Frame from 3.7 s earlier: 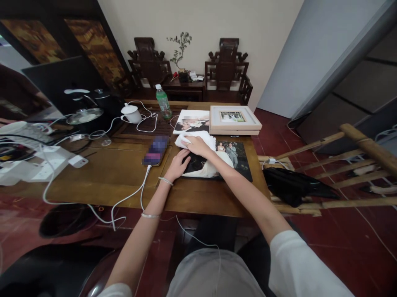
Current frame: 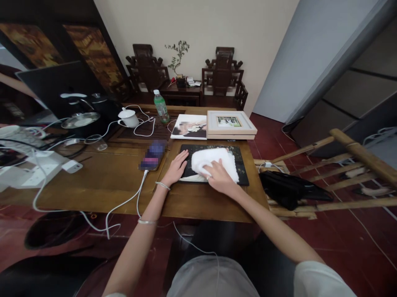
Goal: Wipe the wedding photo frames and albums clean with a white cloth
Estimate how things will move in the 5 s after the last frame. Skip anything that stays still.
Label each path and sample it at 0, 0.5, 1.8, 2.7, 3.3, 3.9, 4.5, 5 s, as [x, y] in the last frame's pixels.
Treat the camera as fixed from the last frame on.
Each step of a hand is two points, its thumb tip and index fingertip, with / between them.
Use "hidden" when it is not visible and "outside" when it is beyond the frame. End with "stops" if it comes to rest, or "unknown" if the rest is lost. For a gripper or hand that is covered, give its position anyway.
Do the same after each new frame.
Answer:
white cleaning cloth: [215, 164] [213, 152] [194, 147] [234, 176] [236, 152] [238, 159] [237, 162] [228, 156]
right hand: [206, 173]/[201, 171] [202, 156]/[199, 154] [182, 148]/[180, 147] [230, 192]/[223, 192] [228, 158]/[225, 156] [232, 165]/[227, 163] [231, 172]/[227, 171] [220, 163]/[217, 163]

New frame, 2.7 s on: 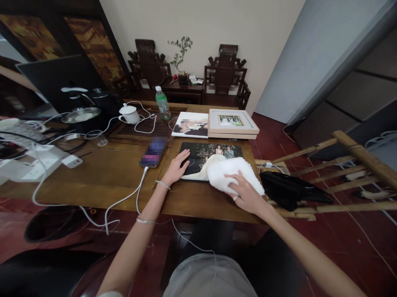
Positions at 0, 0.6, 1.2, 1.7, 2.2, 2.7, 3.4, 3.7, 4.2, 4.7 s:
white cleaning cloth: [234, 176] [237, 152] [239, 159] [238, 161] [229, 155] [223, 167] [216, 144] [215, 163] [216, 155] [201, 162]
left hand: [190, 161]/[193, 153] [190, 160]/[193, 153] [190, 161]/[192, 153] [190, 160]/[192, 153] [189, 160]/[192, 152] [188, 161]/[191, 152] [189, 160]/[191, 152] [188, 160]/[191, 151] [188, 160]/[191, 151] [180, 155]/[184, 144]
right hand: [231, 192]/[223, 191] [229, 157]/[226, 155] [233, 165]/[228, 163] [232, 171]/[228, 170] [221, 162]/[218, 162] [215, 178]/[208, 174] [205, 146]/[202, 146] [207, 174]/[201, 171] [206, 160]/[203, 158] [195, 178]/[187, 175]

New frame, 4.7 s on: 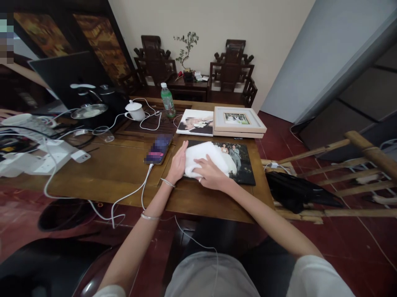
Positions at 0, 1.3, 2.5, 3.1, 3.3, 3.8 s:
white cleaning cloth: [205, 160] [229, 145] [240, 145] [244, 165] [241, 148] [245, 177]
left hand: [184, 153]/[189, 142] [194, 159]/[196, 151] stops
right hand: [199, 176]/[192, 173] [219, 147]/[216, 145] [232, 148]/[229, 149] [235, 174]/[232, 174] [232, 151]/[229, 151] [237, 188]/[232, 188]

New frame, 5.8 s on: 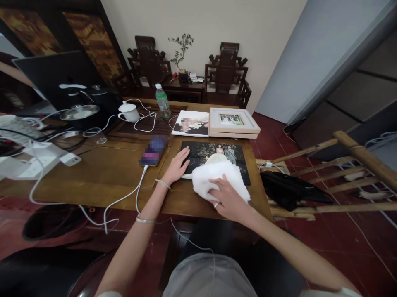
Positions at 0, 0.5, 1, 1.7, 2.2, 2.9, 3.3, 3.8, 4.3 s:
white cleaning cloth: [220, 181] [216, 144] [217, 177] [199, 160] [222, 157] [219, 145] [238, 167] [237, 154] [238, 162]
left hand: [190, 160]/[192, 150] [190, 160]/[192, 150] [190, 160]/[192, 151] [180, 152]/[186, 142] [191, 160]/[193, 151] stops
right hand: [214, 197]/[206, 194] [205, 148]/[202, 146] [211, 193]/[204, 190] [194, 177]/[186, 178] [213, 166]/[208, 165] [209, 145]/[207, 146] [231, 178]/[225, 178] [229, 160]/[225, 161] [229, 170]/[225, 171]

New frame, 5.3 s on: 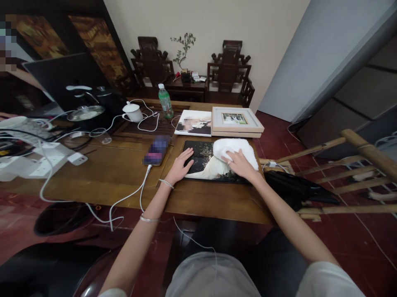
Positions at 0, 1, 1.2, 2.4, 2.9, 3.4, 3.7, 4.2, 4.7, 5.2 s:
white cleaning cloth: [235, 153] [227, 144] [228, 168] [222, 183] [215, 145] [219, 177] [218, 163] [203, 162] [226, 157] [203, 142]
left hand: [194, 160]/[196, 152] [194, 160]/[196, 152] [194, 160]/[196, 152] [194, 160]/[196, 151] [192, 159]/[196, 151] [192, 159]/[196, 151] [192, 159]/[196, 151] [183, 155]/[190, 144] [194, 160]/[196, 152] [194, 161]/[195, 153]
right hand: [225, 158]/[221, 159] [214, 147]/[212, 149] [218, 178]/[210, 177] [210, 194]/[203, 190] [202, 144]/[201, 145] [207, 186]/[201, 185] [207, 170]/[204, 171] [194, 176]/[187, 176] [216, 162]/[212, 163] [191, 141]/[190, 140]

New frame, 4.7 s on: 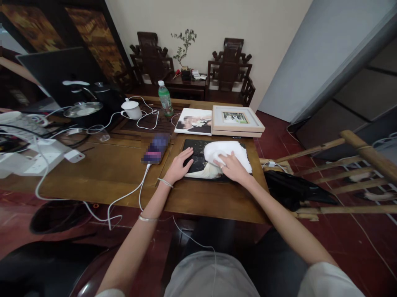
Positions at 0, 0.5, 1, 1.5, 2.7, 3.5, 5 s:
white cleaning cloth: [227, 156] [203, 141] [241, 151] [240, 168] [229, 152] [222, 172] [212, 144]
right hand: [216, 161]/[213, 162] [192, 140]/[191, 138] [231, 156]/[229, 159] [231, 177]/[230, 180] [218, 155]/[215, 157] [212, 181]/[207, 182] [201, 147]/[198, 145]

